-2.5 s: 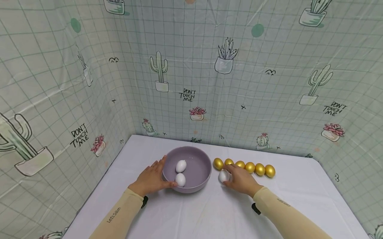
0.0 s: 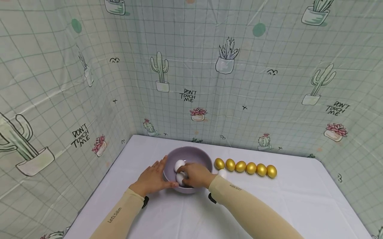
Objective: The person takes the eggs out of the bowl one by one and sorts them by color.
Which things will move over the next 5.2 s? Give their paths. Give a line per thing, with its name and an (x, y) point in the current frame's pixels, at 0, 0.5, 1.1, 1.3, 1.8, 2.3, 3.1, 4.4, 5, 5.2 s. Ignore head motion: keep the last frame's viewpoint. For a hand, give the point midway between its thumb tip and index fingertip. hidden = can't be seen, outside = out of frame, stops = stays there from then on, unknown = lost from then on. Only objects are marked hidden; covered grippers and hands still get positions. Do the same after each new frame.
white egg: (180, 178) (181, 178) (181, 178) (181, 178) (182, 174) (196, 162) (233, 163) (238, 178) stops
right hand: (182, 176) (182, 177) (181, 177) (181, 177) (183, 173) (196, 162) (232, 163) (237, 177) stops

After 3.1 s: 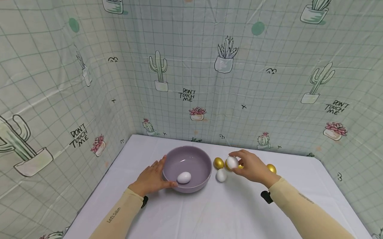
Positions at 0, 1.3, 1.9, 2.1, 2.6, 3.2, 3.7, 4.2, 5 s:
white egg: (232, 163) (237, 177) (237, 177) (237, 177) (236, 177) (235, 177) (231, 176) stops
right hand: (232, 162) (237, 176) (236, 176) (236, 176) (236, 176) (237, 176) (241, 172) (240, 162) (208, 153)

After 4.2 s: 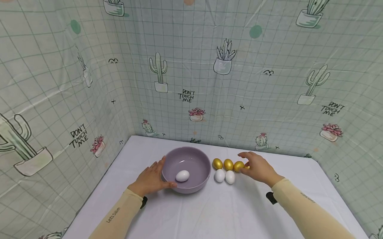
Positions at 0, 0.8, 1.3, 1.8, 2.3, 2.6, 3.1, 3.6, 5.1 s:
white egg: (183, 176) (183, 176) (183, 176) (183, 176) (179, 169) (179, 171) (178, 175) (179, 176) (194, 161)
right hand: (239, 162) (207, 153) (190, 160) (182, 166) (180, 170) (181, 171) (180, 174) (180, 174) (193, 160)

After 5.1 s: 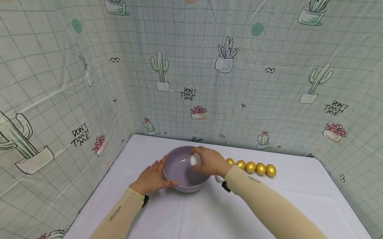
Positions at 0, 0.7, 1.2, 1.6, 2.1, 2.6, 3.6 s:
white egg: (195, 160) (227, 162) (242, 165) (248, 167) (251, 171) (249, 175) hidden
right hand: (194, 159) (226, 162) (241, 166) (246, 167) (248, 171) (247, 174) unknown

